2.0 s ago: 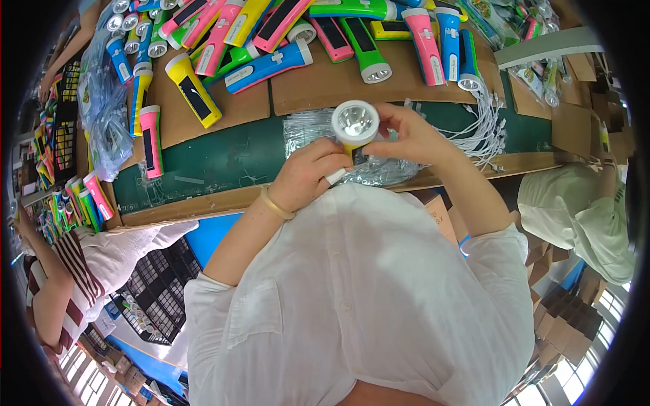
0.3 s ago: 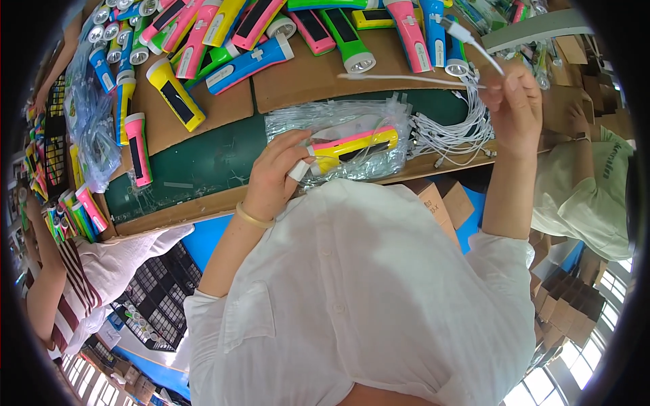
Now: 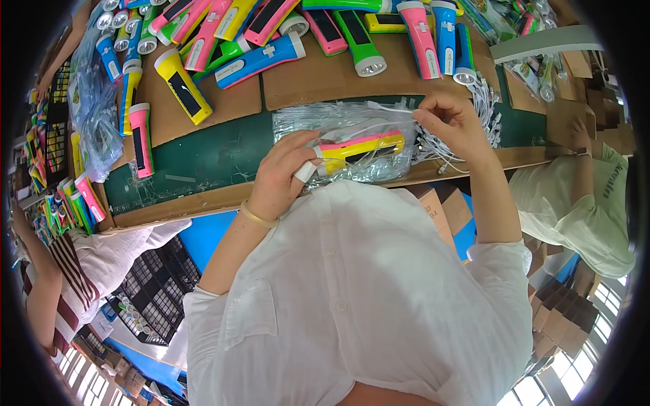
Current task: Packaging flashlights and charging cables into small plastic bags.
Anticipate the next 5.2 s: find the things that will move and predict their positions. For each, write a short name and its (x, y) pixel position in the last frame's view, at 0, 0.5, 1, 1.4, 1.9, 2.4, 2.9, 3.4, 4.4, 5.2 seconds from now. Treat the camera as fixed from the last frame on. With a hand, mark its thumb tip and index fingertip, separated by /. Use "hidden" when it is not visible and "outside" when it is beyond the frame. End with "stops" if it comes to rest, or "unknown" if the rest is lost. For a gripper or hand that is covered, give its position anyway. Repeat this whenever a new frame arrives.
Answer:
yellow and pink flashlight: (360, 151) (347, 159) (347, 157) (337, 167) (351, 156) (548, 2) hidden hidden hidden hidden
pink and blue flashlight: (420, 40) (420, 40) (420, 40) (420, 40) (420, 40) (420, 40) (420, 40) (420, 40) (414, 34) (348, 155)
clear plastic bag: (361, 148) (353, 159) (343, 160) (342, 164) (341, 157) (547, 5) hidden hidden hidden hidden
clear plastic bag: hidden hidden hidden hidden hidden hidden (347, 147) (341, 148) (356, 147) (357, 158)
white charging cable: (406, 113) (324, 143) (337, 148) (337, 147) (338, 145) hidden hidden hidden hidden hidden
left hand: (315, 163)/(314, 154) (301, 157)/(302, 148) (292, 159)/(293, 152) (303, 160)/(303, 153) (279, 152)/(282, 152) (321, 119)/(322, 107) (312, 128)/(314, 121) (290, 138)/(287, 129) (324, 168)/(337, 165) (322, 160)/(327, 152)
right hand: (414, 117)/(418, 119) (343, 145)/(350, 136) (354, 139)/(350, 133) (324, 158)/(324, 141) (381, 136)/(382, 129) (556, 13)/(549, 10) (334, 122)/(330, 112) (317, 134)/(299, 129) (405, 53)/(416, 32) (376, 153)/(362, 138)

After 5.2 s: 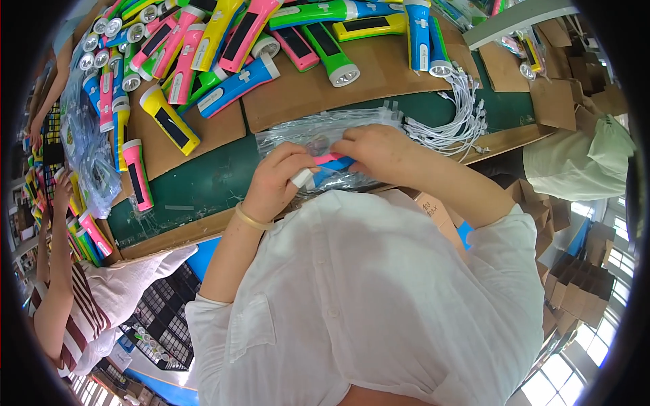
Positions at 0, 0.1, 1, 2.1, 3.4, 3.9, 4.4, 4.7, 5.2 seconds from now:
pink and blue flashlight: (333, 165) (342, 157) (341, 155) (339, 158) (327, 173) (337, 160) outside hidden hidden
clear plastic bag: (343, 167) (347, 159) (346, 156) (343, 157) (337, 171) (334, 163) outside hidden hidden
clear plastic bag: hidden hidden hidden hidden hidden hidden hidden (348, 149) (332, 156)
white charging cable: hidden hidden (490, 90) (373, 139) (325, 169) (332, 159) hidden hidden hidden
left hand: (309, 174)/(313, 166) (300, 170)/(302, 163) (303, 171)/(301, 163) (301, 168)/(298, 162) (291, 166)/(291, 157) (276, 166)/(276, 163) (316, 133)/(315, 121) (320, 137)/(316, 130) (285, 150)/(282, 143)
right hand: (363, 159)/(346, 147) (386, 139)/(377, 126) (490, 87)/(492, 88) (391, 132)/(403, 133) (299, 166)/(305, 155) (365, 141)/(365, 134) outside (421, 14)/(414, 2) (336, 130)/(334, 124)

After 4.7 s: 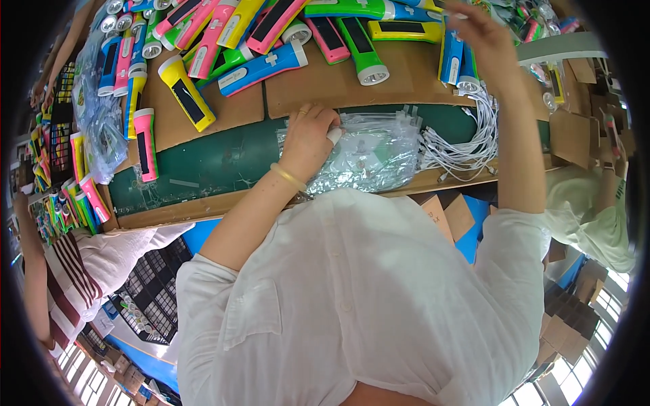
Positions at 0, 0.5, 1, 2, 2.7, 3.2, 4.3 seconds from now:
blue and yellow flashlight: (451, 51) (451, 51) (451, 51) (363, 111) (361, 163) (361, 161) (350, 164)
clear plastic bag: (366, 149) (349, 153) (352, 161) (365, 167) (365, 162) (364, 160) (351, 164)
white charging cable: hidden hidden hidden hidden hidden (476, 151) (347, 153)
left hand: (340, 132)/(337, 124) (302, 140)/(301, 132) (300, 151)/(306, 138) (325, 173)/(335, 167) (318, 166)/(319, 161) (317, 165)/(318, 159) (300, 155)/(301, 143)
right hand: (463, 29)/(458, 16) (357, 128)/(356, 122) (335, 140)/(323, 136) (362, 135)/(361, 93) (395, 154)/(387, 139) (480, 151)/(479, 147) (370, 148)/(381, 145)

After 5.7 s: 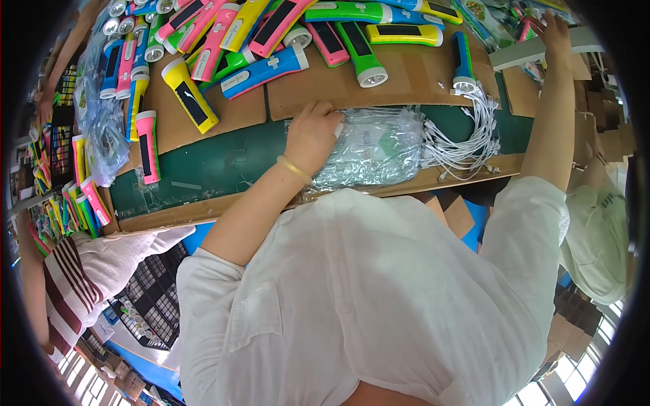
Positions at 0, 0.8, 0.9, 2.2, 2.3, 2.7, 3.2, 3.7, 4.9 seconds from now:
blue and green flashlight: (463, 62) (463, 62) (463, 62) (463, 62) (465, 60) (426, 99) (353, 135) (360, 157) (359, 158)
clear plastic bag: hidden (362, 158) (363, 159) (374, 150) (381, 154) (367, 160) (361, 170) (361, 168) (362, 159)
left hand: (337, 128)/(340, 118) (332, 139)/(338, 130) (328, 141)/(334, 132) (328, 171)/(341, 165) (343, 180)/(357, 176) (328, 168)/(337, 162) (335, 166)/(340, 161) (325, 176)/(331, 171) (319, 163)/(316, 155)
right hand: (545, 12)/(540, 9) (354, 133)/(354, 128) (355, 134)/(356, 129) (452, 78)/(480, 66) (454, 77)/(479, 67) (449, 120)/(451, 72) (357, 155)/(349, 111) (370, 165)/(365, 145) (533, 107)/(528, 118)

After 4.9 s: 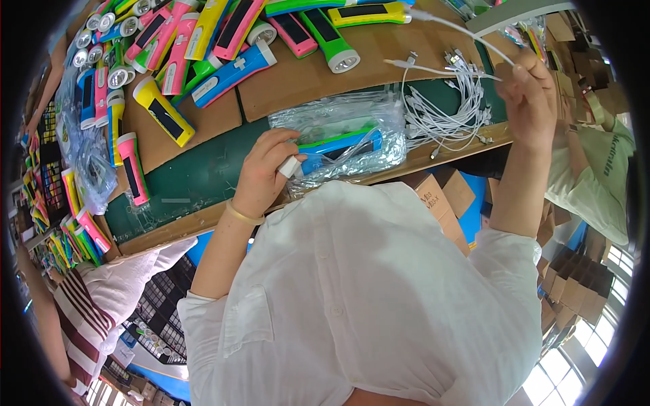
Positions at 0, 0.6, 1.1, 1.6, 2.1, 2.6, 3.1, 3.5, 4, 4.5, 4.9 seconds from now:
blue and green flashlight: (338, 148) (335, 150) (334, 151) (316, 158) (312, 167) (321, 162) (324, 165) (360, 139) hidden hidden hidden
clear plastic bag: (343, 148) (340, 148) (340, 149) (331, 161) (326, 168) (321, 163) (328, 160) (349, 135) hidden hidden hidden
clear plastic bag: hidden hidden hidden hidden hidden hidden hidden hidden (344, 136) (324, 151) (323, 158)
white charging cable: (493, 61) (404, 101) (368, 133) (300, 143) (306, 149) (312, 156) (317, 156) (340, 120) hidden hidden hidden
left hand: (300, 159)/(295, 151) (300, 162)/(297, 155) (296, 163)/(296, 155) (277, 163)/(277, 152) (278, 164)/(281, 153) (266, 173)/(264, 169) (298, 151)/(309, 139) (290, 140)/(294, 126) (305, 142)/(307, 131) (278, 153)/(276, 144) (275, 156)/(273, 149)
right hand: (516, 66)/(513, 78) (421, 103)/(427, 109) (396, 134)/(408, 133) (324, 148)/(328, 140) (294, 160)/(296, 150) (364, 140)/(364, 133) (357, 148)/(357, 139) (392, 102)/(392, 93) outside (327, 130)/(328, 124) (310, 141)/(289, 141)

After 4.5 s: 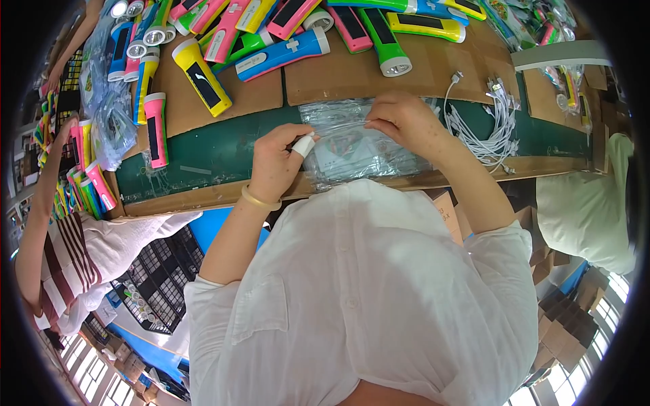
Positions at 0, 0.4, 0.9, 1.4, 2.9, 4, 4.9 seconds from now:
green flashlight with blue back: (385, 42) (385, 42) (385, 42) (383, 38) (373, 151) (359, 151) (363, 158)
clear plastic bag: (361, 149) (359, 156) (362, 163) (372, 143) (376, 149) (359, 148) (359, 156)
white charging cable: hidden hidden hidden hidden hidden (363, 132) (352, 149)
left hand: (315, 141)/(314, 132) (312, 144)/(310, 136) (316, 149)/(323, 135) (337, 168)/(348, 167) (327, 151)/(325, 145) (309, 150)/(305, 138) (307, 155)/(305, 144)
right hand: (367, 129)/(369, 124) (349, 136)/(330, 132) (351, 142)/(338, 138) (386, 60)/(406, 37) (423, 108)/(430, 103) (387, 139)/(400, 139) (398, 144)/(402, 135)

